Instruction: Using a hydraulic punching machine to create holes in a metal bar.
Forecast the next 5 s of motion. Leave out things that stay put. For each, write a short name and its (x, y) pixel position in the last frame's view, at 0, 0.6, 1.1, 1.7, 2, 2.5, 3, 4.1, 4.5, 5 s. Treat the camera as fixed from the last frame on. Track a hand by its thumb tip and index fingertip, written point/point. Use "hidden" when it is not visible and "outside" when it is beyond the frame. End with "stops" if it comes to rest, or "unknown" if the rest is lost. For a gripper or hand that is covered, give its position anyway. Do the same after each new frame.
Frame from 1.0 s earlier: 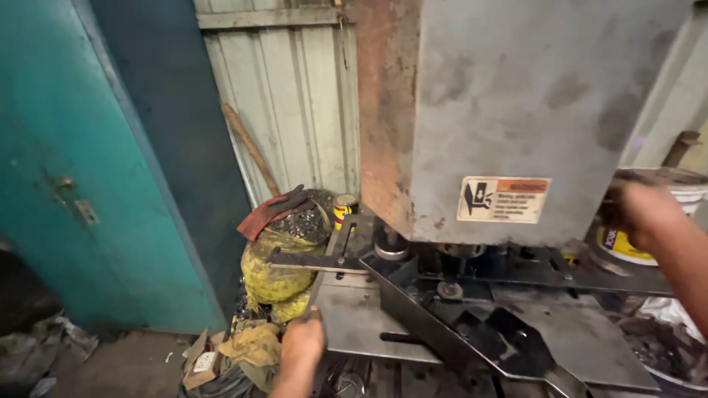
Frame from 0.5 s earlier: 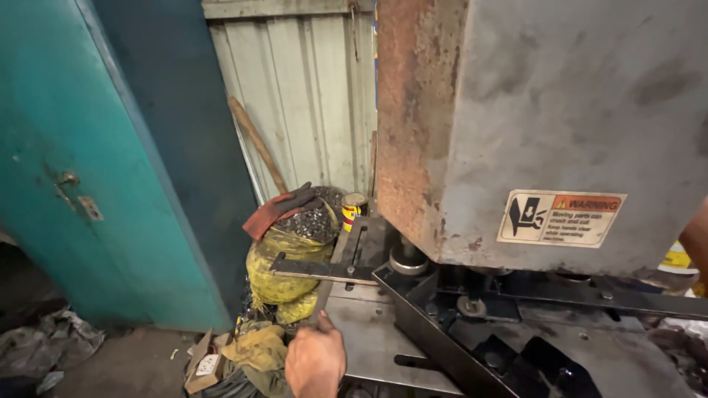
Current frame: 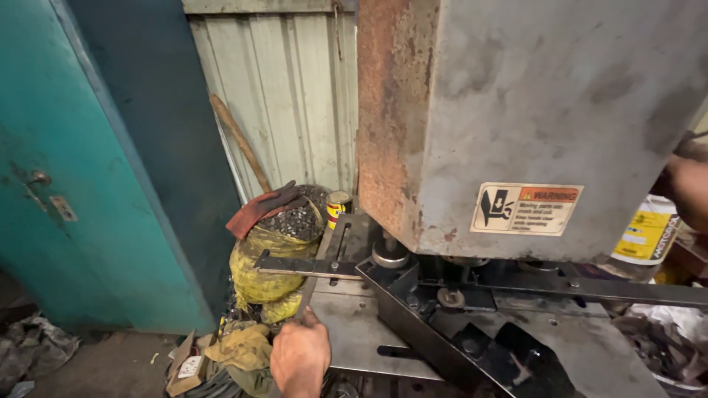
thin metal rod: hidden (702, 154) outside (705, 156) (701, 154) outside hidden outside outside (668, 395)

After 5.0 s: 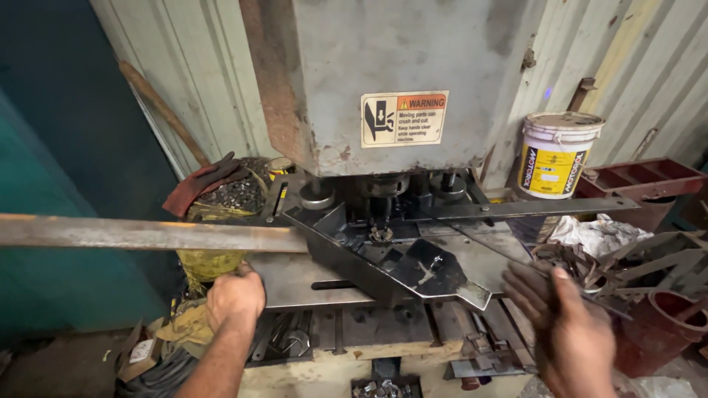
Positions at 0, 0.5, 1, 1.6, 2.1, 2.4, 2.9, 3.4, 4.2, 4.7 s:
thin metal rod: (539, 271) (561, 280) (519, 277) (540, 269) (543, 265) (508, 260) (564, 266) (564, 282) hidden hidden
right hand: (565, 272)/(533, 266) (595, 294)/(564, 285) (536, 278)/(516, 268) (578, 277)/(556, 276) (580, 272)/(551, 265) (552, 267)/(529, 260) (595, 272)/(563, 261) (587, 293)/(565, 282) (683, 261)/(645, 255) unknown

